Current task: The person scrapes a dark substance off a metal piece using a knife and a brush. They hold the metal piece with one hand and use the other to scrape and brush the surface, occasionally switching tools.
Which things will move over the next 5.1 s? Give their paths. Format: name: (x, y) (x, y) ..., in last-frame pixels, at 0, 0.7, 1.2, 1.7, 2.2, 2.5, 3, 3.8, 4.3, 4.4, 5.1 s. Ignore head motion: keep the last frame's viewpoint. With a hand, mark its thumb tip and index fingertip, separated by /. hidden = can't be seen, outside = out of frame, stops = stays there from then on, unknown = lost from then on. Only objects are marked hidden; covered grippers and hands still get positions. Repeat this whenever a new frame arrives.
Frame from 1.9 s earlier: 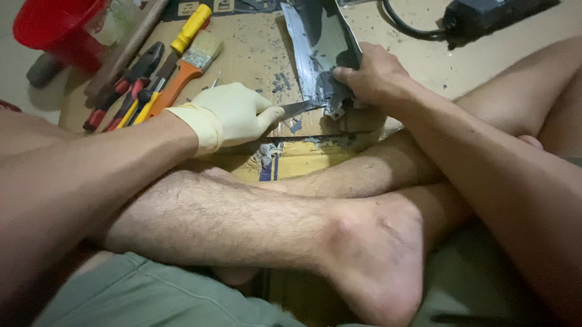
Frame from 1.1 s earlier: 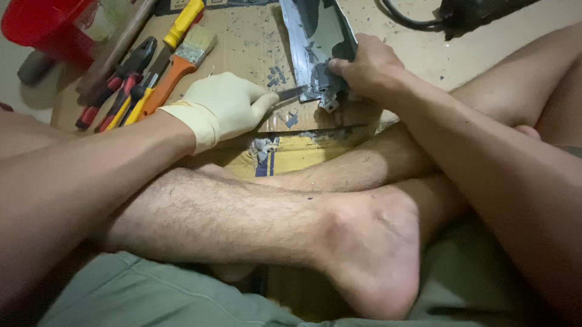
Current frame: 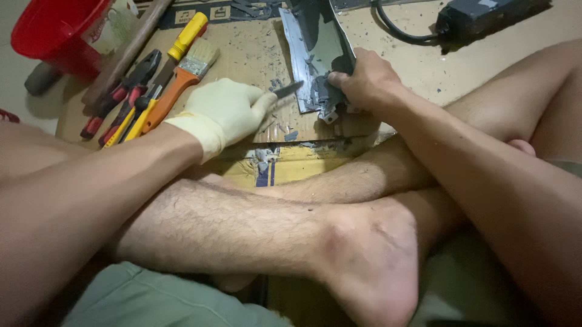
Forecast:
long-bladed knife with yellow handle: (277, 94) (275, 88) (283, 104) (274, 89) (253, 68) stops
yellow and black utility knife: (143, 116) (143, 116) (143, 116) (143, 116) (143, 116) (143, 116) (113, 138) (120, 116) (184, 114) (188, 111) (196, 105)
left hand: (273, 93)/(258, 123) (275, 86)/(248, 114) (280, 103)/(256, 128) (271, 87)/(250, 119) (206, 80)/(206, 88) (158, 96)/(143, 97) (161, 102)/(142, 89) (147, 56)/(141, 62) (287, 75)/(271, 88) (292, 76)/(274, 88) (293, 77)/(277, 84)

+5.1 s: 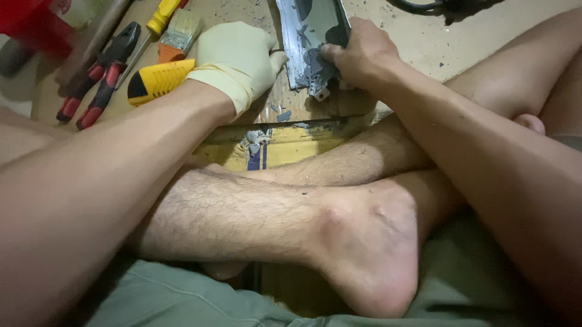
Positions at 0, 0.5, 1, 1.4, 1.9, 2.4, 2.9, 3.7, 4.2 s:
curved metal piece with dark coating: (314, 35) (309, 31) (307, 30) (309, 31) (308, 30) (309, 29) (308, 31) (309, 28) (310, 23)
yellow and black utility knife: (173, 77) (165, 79) (169, 85) (164, 93) (155, 96) hidden hidden hidden (120, 71)
left hand: (284, 52)/(268, 59) (282, 57)/(264, 70) (282, 60)/(267, 68) (289, 75)/(274, 87) (278, 65)/(264, 80) (276, 63)/(265, 76) (286, 68)/(272, 91) (290, 76)/(271, 95) (124, 0)/(116, 10)

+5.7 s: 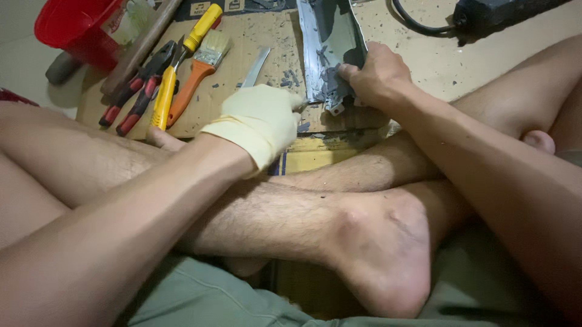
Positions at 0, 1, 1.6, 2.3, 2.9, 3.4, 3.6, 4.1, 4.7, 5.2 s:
left hand: (295, 115)/(303, 108) (295, 118)/(299, 115) (312, 108)/(313, 115) (303, 101)/(309, 108) (311, 100)/(315, 105) (315, 107)/(318, 114) (318, 107)/(323, 101) (310, 105)/(316, 114) (302, 115)/(309, 124) (309, 105)/(311, 107)
right hand: (340, 65)/(358, 66) (342, 65)/(358, 65) (337, 70)/(364, 53) (342, 64)/(361, 61) (339, 70)/(362, 64) (340, 68)/(357, 67) (341, 68)/(357, 66) (341, 65)/(359, 64) (340, 67)/(365, 57) (352, 65)/(361, 62)

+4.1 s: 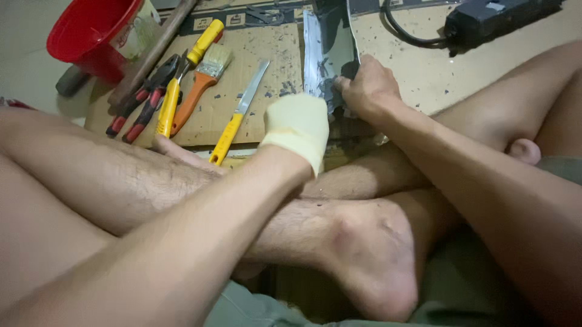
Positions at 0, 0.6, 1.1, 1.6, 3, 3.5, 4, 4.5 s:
curved metal piece with dark coating: (330, 53) (331, 54) (328, 54) (329, 60) (327, 58) (328, 60) (313, 63) (309, 63)
left hand: (308, 116)/(315, 124) (301, 126)/(308, 134) (307, 116)/(310, 118) (314, 114)/(317, 122) (297, 128)/(299, 138) (286, 132)/(311, 121) (280, 134)/(299, 127) (307, 133)/(313, 130)
right hand: (338, 78)/(356, 77) (337, 80)/(361, 71) (349, 79)/(358, 75) (345, 85)/(359, 79) (339, 82)/(352, 76) (338, 82)/(349, 77) (331, 83)/(344, 76) (329, 84)/(340, 80)

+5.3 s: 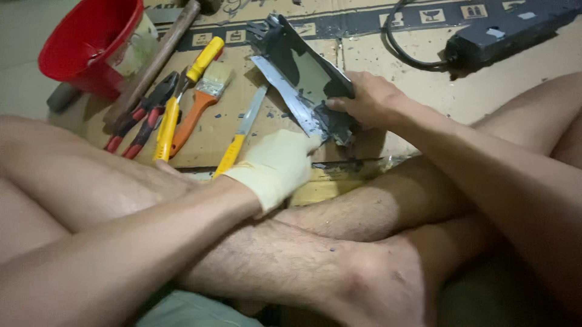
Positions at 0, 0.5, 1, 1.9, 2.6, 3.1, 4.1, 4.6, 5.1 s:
left hand: (305, 160)/(312, 158) (293, 154)/(305, 149) (302, 138)/(306, 142) (309, 141)/(309, 148) (295, 148)/(309, 152) (297, 156)/(304, 153) (287, 157)/(305, 157) (293, 154)/(308, 152) (305, 154)/(307, 156)

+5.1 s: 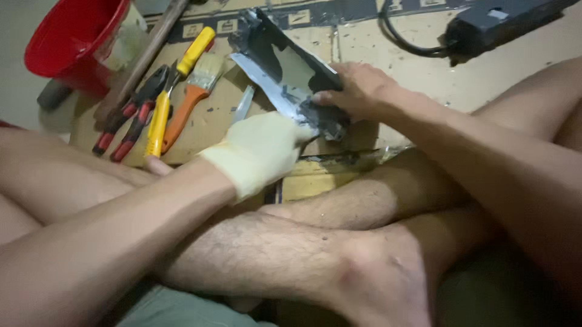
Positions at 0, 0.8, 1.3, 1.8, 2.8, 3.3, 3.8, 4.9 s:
curved metal piece with dark coating: (288, 73) (288, 71) (289, 72) (296, 77) (301, 77) (308, 75) (305, 72) (299, 82)
left hand: (300, 146)/(303, 148) (291, 139)/(289, 149) (288, 149)/(293, 150) (282, 145)/(284, 154) (296, 132)/(292, 133) (290, 124)/(294, 120) (292, 111)/(292, 120) (267, 98)/(253, 100)
right hand: (315, 99)/(327, 90) (315, 102)/(327, 95) (320, 99)/(332, 90) (327, 94)/(332, 89) (323, 103)/(326, 104) (322, 109)/(333, 108) (315, 114)/(332, 112) (315, 114)/(324, 102)

